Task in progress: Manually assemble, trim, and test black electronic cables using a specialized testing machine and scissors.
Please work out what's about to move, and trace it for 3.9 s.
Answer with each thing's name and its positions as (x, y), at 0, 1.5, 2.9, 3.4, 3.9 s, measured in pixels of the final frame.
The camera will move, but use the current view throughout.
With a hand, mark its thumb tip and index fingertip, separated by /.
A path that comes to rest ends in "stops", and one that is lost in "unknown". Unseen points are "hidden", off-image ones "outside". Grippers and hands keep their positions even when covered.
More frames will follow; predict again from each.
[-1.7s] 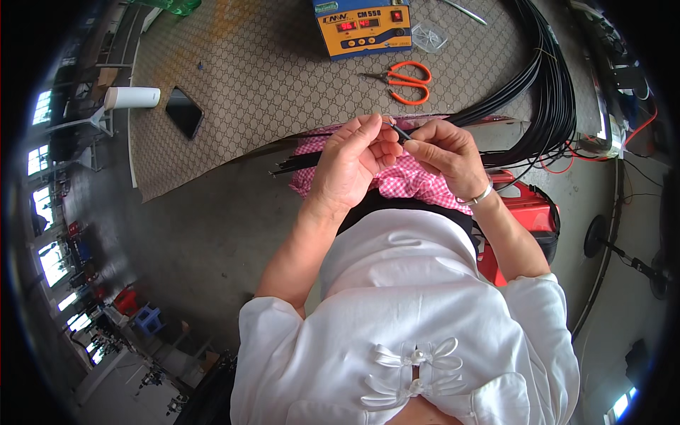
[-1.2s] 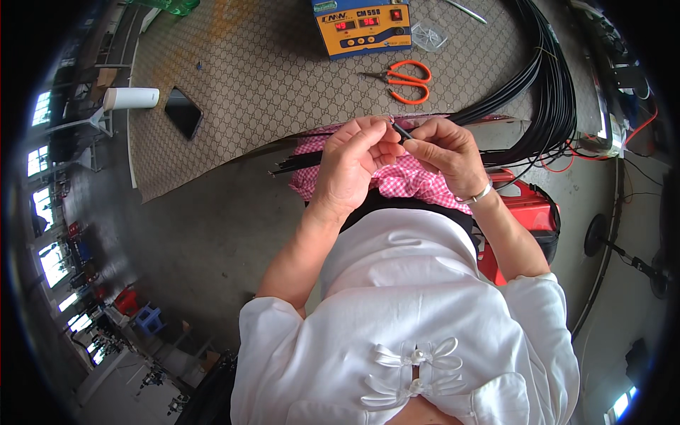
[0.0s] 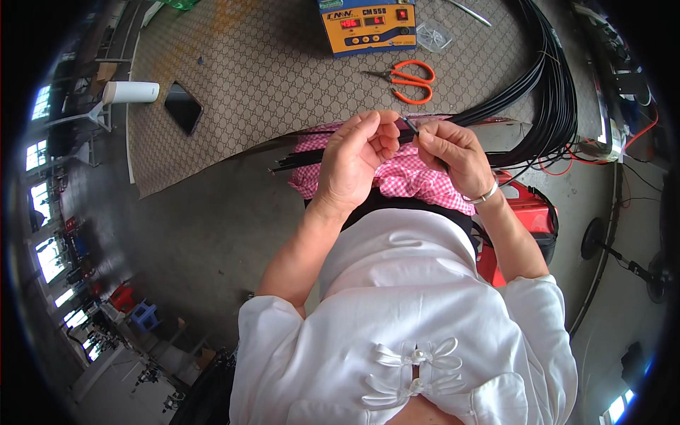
black cable: (412, 127) (422, 124) (460, 36) (456, 35) outside
left hand: (365, 112)/(391, 115) (380, 104)/(406, 112) (381, 129)/(391, 128) (378, 129)/(385, 128) (369, 124)/(378, 124)
right hand: (425, 132)/(418, 145) (438, 122)/(429, 142) (465, 32)/(467, 34) (462, 32)/(462, 31) outside

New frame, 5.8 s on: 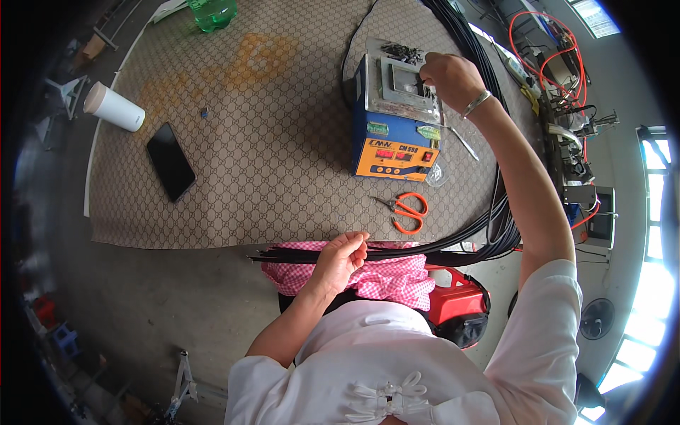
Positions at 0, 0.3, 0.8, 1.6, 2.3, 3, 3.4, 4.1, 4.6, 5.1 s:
black cable: (493, 202) (427, 84) (423, 83) (431, 87) (456, 217) (453, 228) (470, 214) (497, 218) (496, 195) (467, 188)
right hand: (432, 76)/(428, 77) (432, 77)/(435, 80) (426, 80)/(432, 84) (438, 86)/(438, 90) (439, 141)/(426, 150) (428, 158)/(417, 164) (437, 130)/(429, 128) (427, 84)/(426, 81) (430, 88)/(434, 90) (437, 102)/(432, 102)

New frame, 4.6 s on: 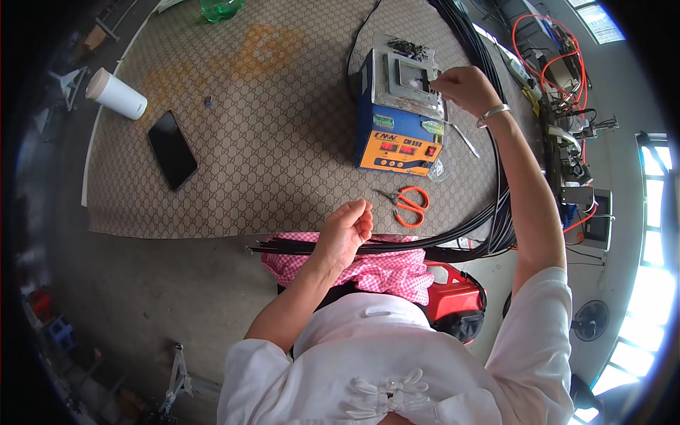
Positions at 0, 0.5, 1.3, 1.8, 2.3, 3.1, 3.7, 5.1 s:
black cable: (496, 191) (469, 183) (447, 203) (448, 215) (465, 191) (460, 188) (420, 239) (400, 275)
orange-handled scissors: (406, 204) (406, 204) (406, 204) (406, 204) (406, 204) (406, 204) (406, 204) (433, 226)
left hand: (360, 202)/(366, 208) (364, 202)/(370, 208) (381, 137)/(385, 130) (379, 138)/(383, 134) (378, 156)/(382, 155) (382, 165)/(386, 164) (407, 179)/(410, 173) (391, 216)/(396, 205)
right hand: (435, 84)/(438, 87) (442, 98)/(437, 97) (412, 144)/(416, 141) (408, 147)/(412, 142) (437, 91)/(441, 90) (434, 101)/(439, 100) (418, 191)/(416, 190) (426, 223)/(407, 217)

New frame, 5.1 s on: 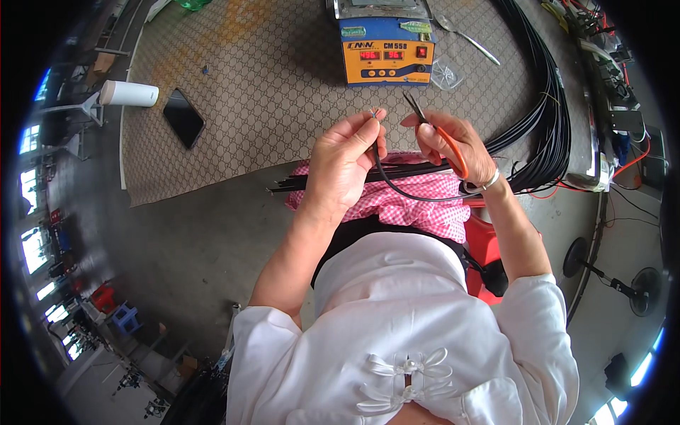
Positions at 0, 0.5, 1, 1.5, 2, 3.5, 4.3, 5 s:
black cable: (398, 191) (401, 191) (400, 191) (401, 198) (407, 200) (533, 143) hidden hidden
black cable: hidden hidden hidden hidden hidden hidden (415, 191) (398, 228)
orange-handled scissors: (437, 133) (428, 154) (426, 156) (426, 158) (415, 118) (421, 112) stops
left hand: (371, 121)/(382, 111) (373, 122)/(384, 115) (374, 123)/(382, 116) (372, 127)/(383, 122) (374, 130)/(388, 123) (440, 183)/(443, 163) (339, 204)/(333, 198) (380, 232)/(373, 237)
right hand: (420, 126)/(407, 128) (406, 153)/(402, 152) (401, 157)/(405, 153) (402, 162)/(411, 160) (413, 119)/(418, 102) (538, 132)/(538, 145) (468, 198)/(465, 194) (414, 228)/(416, 224)

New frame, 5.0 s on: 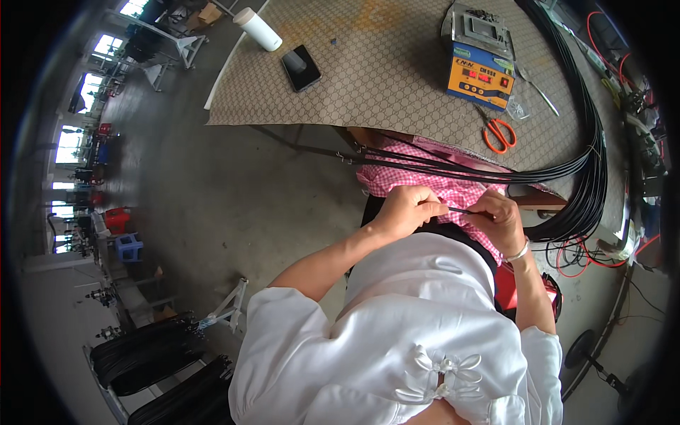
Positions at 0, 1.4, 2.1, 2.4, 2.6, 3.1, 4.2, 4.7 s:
black cable: (459, 210) (456, 199) (465, 196) (458, 199) (460, 192) (465, 190) (481, 179) (469, 225)
pink checkered cloth: (433, 178) (433, 178) (433, 178) (433, 178) (433, 178) (433, 178) (453, 193) (430, 208)
left hand: (444, 208)/(436, 213) (438, 179)/(436, 188) (453, 183)/(457, 180) (443, 176)/(444, 180) (437, 161)/(442, 167) (449, 172)/(454, 171) (444, 208)/(446, 183) (382, 252)/(382, 248)
right hand: (471, 217)/(475, 212) (465, 211)/(466, 204) (479, 203)/(473, 210) (470, 207)/(465, 213) (474, 201)/(469, 207) (478, 198)/(468, 203) (487, 193)/(484, 194) (475, 234)/(474, 237)

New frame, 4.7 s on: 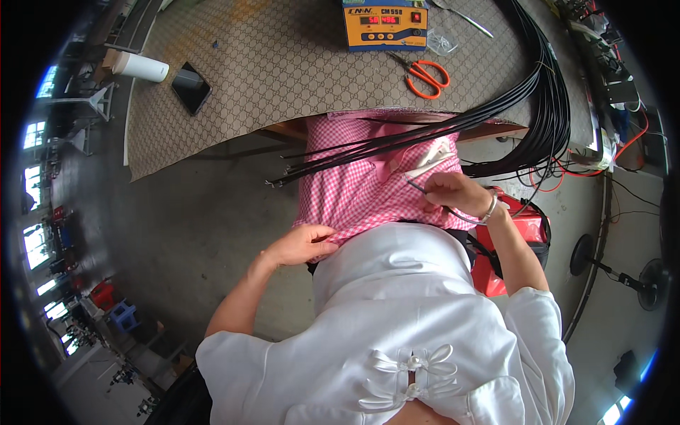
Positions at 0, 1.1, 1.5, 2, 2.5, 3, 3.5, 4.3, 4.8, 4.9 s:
black cable: (421, 189) (406, 161) (407, 158) (422, 150) (431, 121) (434, 96) (432, 80) (486, 124) (513, 145) (511, 145)
pink checkered cloth: (372, 183) (394, 187) stops
left hand: (336, 249)/(336, 242) (374, 140)/(389, 150) (373, 141)/(389, 145) (382, 130)/(403, 132) (393, 96)/(410, 102) (394, 70)/(412, 74) (398, 58)/(412, 59) (394, 56)/(405, 54) (393, 84)/(401, 84) (393, 85)/(400, 85)
right hand: (430, 197)/(431, 200) (418, 172)/(417, 170) (417, 169)/(417, 166) (434, 154)/(424, 165) (448, 125)/(434, 128) (447, 102)/(436, 99) (446, 86)/(436, 84) (463, 61)/(457, 59) (467, 52)/(466, 52) (466, 52)/(465, 52)

